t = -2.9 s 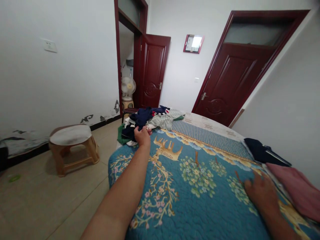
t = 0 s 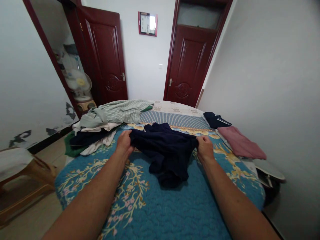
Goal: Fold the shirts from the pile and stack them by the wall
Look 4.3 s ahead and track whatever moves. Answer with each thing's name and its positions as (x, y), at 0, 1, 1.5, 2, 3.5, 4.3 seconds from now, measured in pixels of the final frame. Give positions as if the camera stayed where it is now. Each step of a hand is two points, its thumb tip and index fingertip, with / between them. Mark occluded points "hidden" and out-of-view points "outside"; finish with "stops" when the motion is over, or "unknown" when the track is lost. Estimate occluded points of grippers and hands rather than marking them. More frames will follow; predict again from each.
navy shirt with red and white stripes: (165, 150) (164, 146) (166, 141) (165, 138) stops
right hand: (196, 136)/(199, 141) (192, 145)/(194, 143) (209, 139)/(207, 138) (204, 140)/(208, 131) (188, 141)/(186, 143) (167, 150)/(163, 149)

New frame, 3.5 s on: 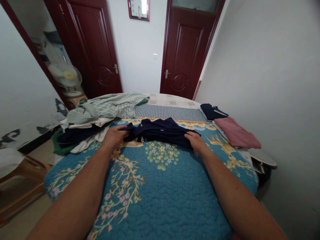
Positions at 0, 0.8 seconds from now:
left hand: (130, 132)/(130, 127) (161, 147)/(161, 153)
right hand: (184, 134)/(183, 136) (162, 145)/(159, 143)

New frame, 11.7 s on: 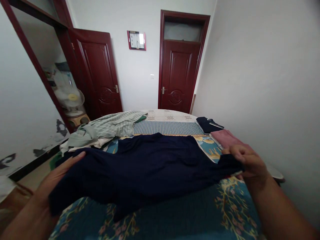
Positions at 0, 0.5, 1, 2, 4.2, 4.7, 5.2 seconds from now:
navy shirt with red and white stripes: (153, 170) (163, 96) (156, 119) (161, 148) (158, 150) stops
right hand: (231, 156)/(231, 157) (218, 73)/(219, 66) (212, 120)/(213, 118) (215, 156)/(212, 155) (215, 162)/(215, 160) (220, 162)/(218, 162) (218, 163)/(217, 162)

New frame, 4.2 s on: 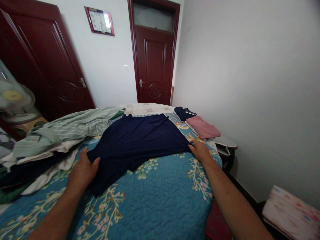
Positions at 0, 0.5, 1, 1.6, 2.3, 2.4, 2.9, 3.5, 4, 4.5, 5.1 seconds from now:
left hand: (100, 155)/(87, 147) (81, 165)/(81, 160) (91, 157)/(91, 153) (117, 151)/(117, 146) stops
right hand: (189, 145)/(189, 143) (192, 144)/(191, 145) (191, 145)/(190, 144) (176, 132)/(179, 132) (180, 128)/(179, 128) (181, 128)/(181, 129) (183, 131)/(183, 132) (189, 140)/(189, 137) (192, 143)/(193, 145) (197, 153)/(197, 152) (165, 131)/(166, 127)

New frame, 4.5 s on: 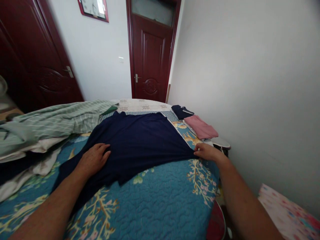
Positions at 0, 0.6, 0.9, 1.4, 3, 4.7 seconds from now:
left hand: (110, 151)/(110, 146) (109, 152)/(109, 147) (105, 152)/(104, 145) (106, 153)/(105, 146) (76, 185)/(82, 182) (73, 168)/(74, 170)
right hand: (196, 153)/(195, 153) (163, 130)/(163, 126) (170, 129)/(170, 125) (160, 142)/(158, 136) (174, 158)/(172, 156) (196, 147)/(191, 144)

